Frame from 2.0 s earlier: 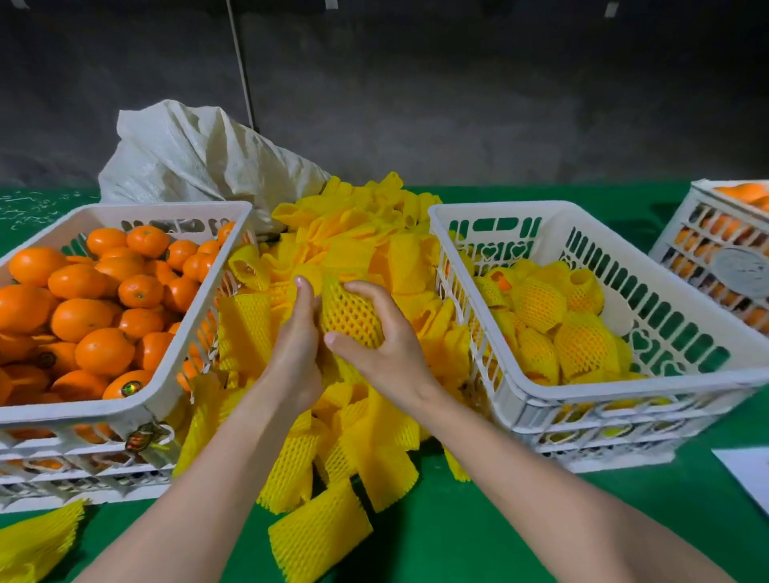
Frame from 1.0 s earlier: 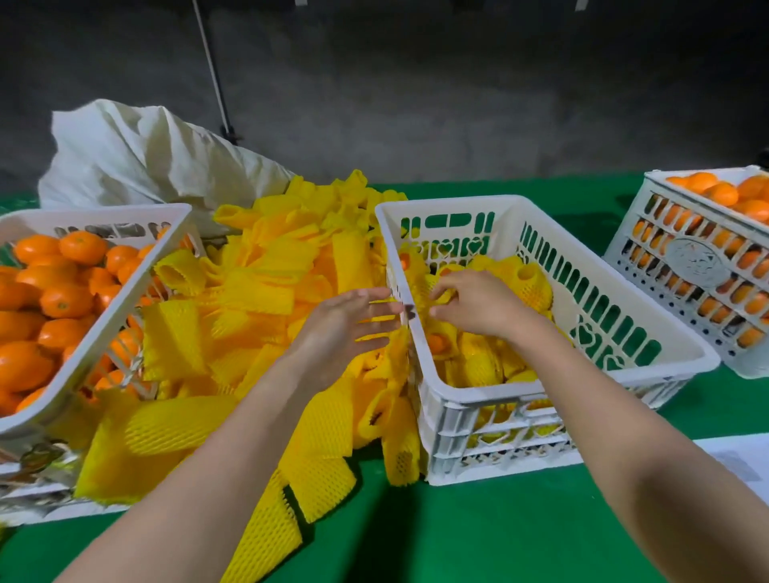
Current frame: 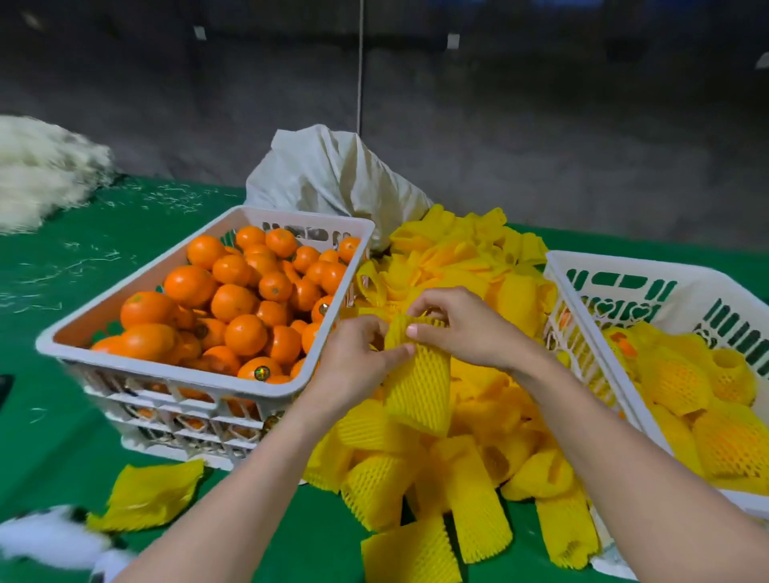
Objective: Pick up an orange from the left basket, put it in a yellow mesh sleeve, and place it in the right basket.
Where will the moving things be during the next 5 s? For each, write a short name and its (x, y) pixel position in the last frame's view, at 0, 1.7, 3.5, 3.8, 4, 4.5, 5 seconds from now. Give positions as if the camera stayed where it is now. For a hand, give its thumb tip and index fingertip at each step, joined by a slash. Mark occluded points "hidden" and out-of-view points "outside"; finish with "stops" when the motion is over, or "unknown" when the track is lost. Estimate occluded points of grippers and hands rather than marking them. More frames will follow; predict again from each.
yellow mesh sleeve: (417, 375) (517, 430) (475, 360) (480, 367) (477, 363) (485, 361) (489, 367)
orange: (246, 334) (452, 332) (472, 361) (473, 364) (471, 362) (481, 367) (486, 369)
left hand: (414, 343)/(391, 353) (469, 318)/(469, 298) unknown
right hand: (402, 329)/(402, 317) (505, 367)/(489, 359) (496, 327)/(482, 343) (501, 323)/(455, 336) (488, 327)/(462, 337) (491, 333)/(481, 337) (517, 315)/(498, 330)

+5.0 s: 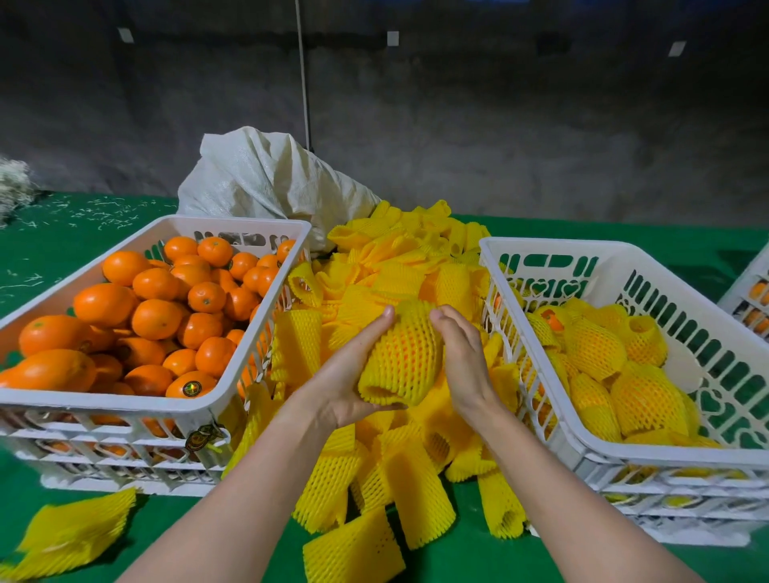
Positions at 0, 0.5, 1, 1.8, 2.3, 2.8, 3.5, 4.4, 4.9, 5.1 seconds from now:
yellow mesh sleeve: (401, 356) (412, 346) (524, 311) (600, 316) stops
orange: (401, 358) (412, 352) (528, 311) (600, 321) stops
yellow mesh sleeve: hidden hidden hidden hidden hidden (321, 364) (207, 345) (278, 335) (415, 386) (427, 396)
orange: (55, 371) (55, 371) (55, 371) (55, 371) (55, 371) (55, 371) (55, 371) (171, 294) (359, 330) (371, 336)
left hand: (396, 312)/(426, 340) (418, 313)/(435, 314) (482, 283)/(519, 287) (580, 352)/(583, 333) (392, 317)/(403, 311) (273, 314)/(271, 294) (195, 321)/(194, 290) (135, 251)/(180, 266) (341, 296)/(366, 310) (375, 308)/(389, 312)
right hand: (426, 303)/(416, 319) (430, 336)/(425, 302) (518, 315)/(532, 268) (579, 314)/(583, 296) (426, 324)/(422, 318) (330, 358)/(324, 340) (213, 313)/(209, 307) (271, 293)/(243, 276) (379, 347)/(366, 328) (412, 342)/(386, 332)

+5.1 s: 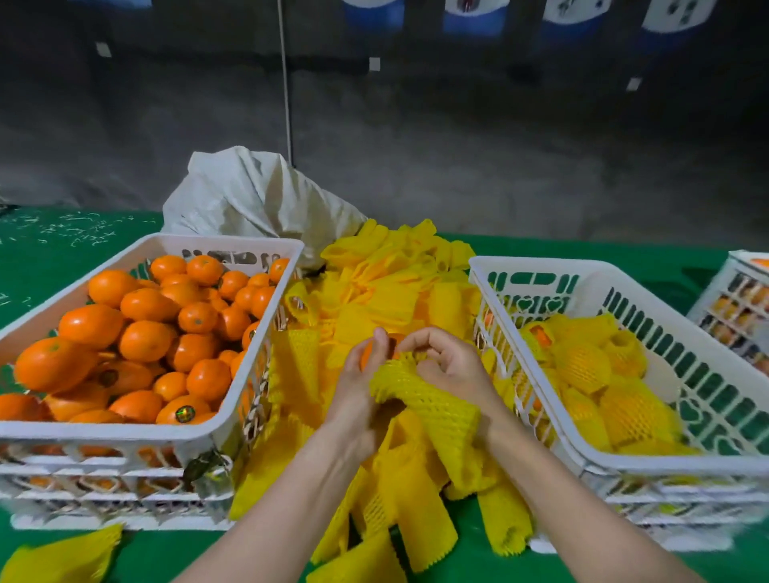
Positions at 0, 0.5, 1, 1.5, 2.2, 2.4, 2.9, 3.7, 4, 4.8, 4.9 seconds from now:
yellow mesh sleeve: (435, 415) (446, 384) (407, 387) (426, 378) (418, 371) (420, 373) (435, 363) (465, 376) (515, 335) (705, 428) (706, 441)
orange: (377, 356) (417, 345) (403, 362) (416, 377) (418, 369) (422, 369) (435, 366) (461, 375) (512, 334) (702, 430) (701, 443)
left hand: (382, 328)/(393, 332) (425, 346)/(418, 331) (369, 312)/(386, 326) (401, 322)/(447, 351) (361, 327)/(384, 345) (372, 317)/(392, 330) (396, 318)/(407, 349) (448, 337)/(475, 355) (481, 297)/(488, 298) (594, 382)/(602, 371) (583, 371)/(589, 362)
right hand: (419, 362)/(394, 352) (453, 357)/(452, 360) (426, 357)/(452, 391) (438, 325)/(440, 354) (436, 336)/(402, 340) (439, 339)/(403, 341) (459, 324)/(447, 330) (478, 316)/(479, 323) (494, 324)/(498, 293) (660, 424)/(667, 382) (642, 410)/(655, 375)

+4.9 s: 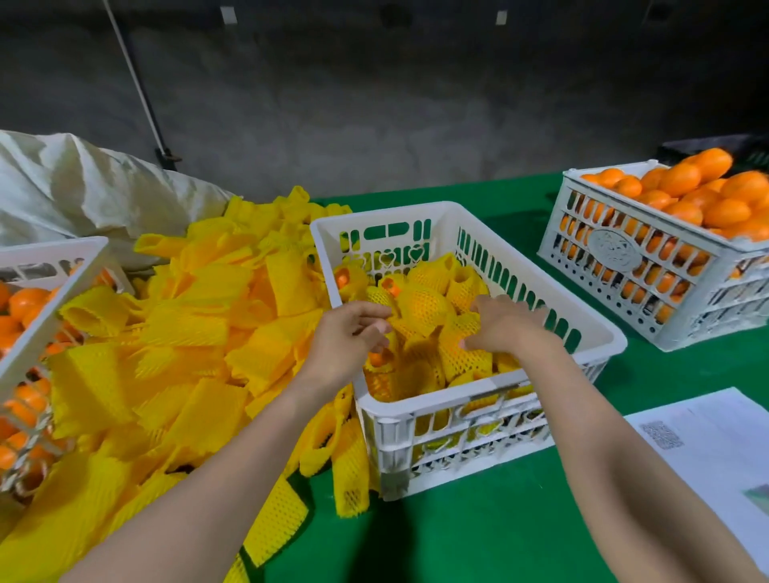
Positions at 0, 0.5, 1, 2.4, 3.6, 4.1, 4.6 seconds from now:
yellow mesh sleeve: hidden (295, 452) (144, 442) outside (197, 380) (172, 383) (169, 372)
orange: outside outside outside outside (129, 359) (155, 374) (155, 370)
left hand: (381, 322)/(388, 311) (179, 355)/(190, 345) (176, 426)/(157, 418) outside (176, 368)/(176, 318) (119, 332)/(205, 330) (128, 321)/(138, 329)
right hand: (460, 343)/(476, 306) (272, 461)/(286, 423) (136, 405)/(119, 389) (6, 359)/outside (179, 312)/(185, 321) (210, 314)/(194, 329) (207, 307)/(189, 352)

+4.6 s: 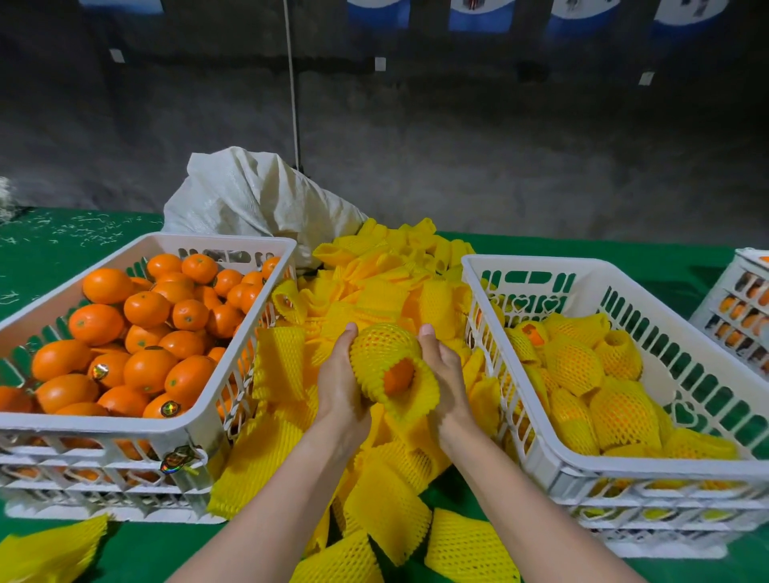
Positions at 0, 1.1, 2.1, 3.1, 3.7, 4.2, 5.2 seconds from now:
yellow mesh sleeve: (394, 370) (406, 395) (414, 362) (516, 306) (520, 314) stops
orange: (390, 367) (408, 403) (416, 364) (516, 308) (521, 319) stops
yellow mesh sleeve: hidden hidden hidden hidden hidden (331, 330) (275, 377)
orange: (190, 379) (190, 379) (190, 379) (190, 379) (190, 379) (190, 379) (187, 324)
left hand: (357, 319)/(367, 328) (376, 342)/(390, 379) (387, 312)/(429, 335) (527, 358)/(538, 336) (342, 339)/(348, 333) (316, 340)/(300, 293) (210, 335)/(217, 289)
right hand: (422, 321)/(409, 357) (412, 356)/(395, 368) (408, 358)/(416, 316) (503, 323)/(516, 279) (395, 337)/(375, 327) (332, 326)/(314, 293) (281, 352)/(285, 333)

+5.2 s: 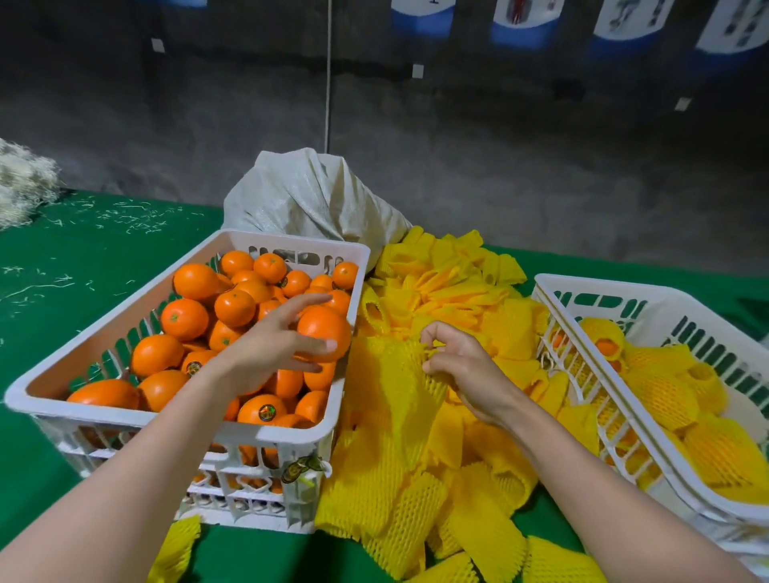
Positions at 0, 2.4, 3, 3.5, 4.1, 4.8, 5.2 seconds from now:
yellow mesh sleeve: (411, 394) (499, 407) (500, 413) (505, 397) (542, 383) (724, 343) (686, 364)
orange: (323, 333) (506, 405) (514, 416) (516, 402) (558, 394) (743, 351) (698, 371)
left hand: (340, 345)/(339, 297) (462, 337)/(477, 359) (468, 351)/(489, 389) (498, 348)/(521, 371) (542, 352)/(546, 358) (669, 387)/(666, 364) (694, 426)/(680, 390)
right hand: (414, 369)/(423, 350) (535, 360)/(493, 351) (510, 372)/(502, 388) (542, 360)/(519, 374) (563, 386)/(556, 349) (693, 356)/(721, 320) (693, 394)/(689, 354)

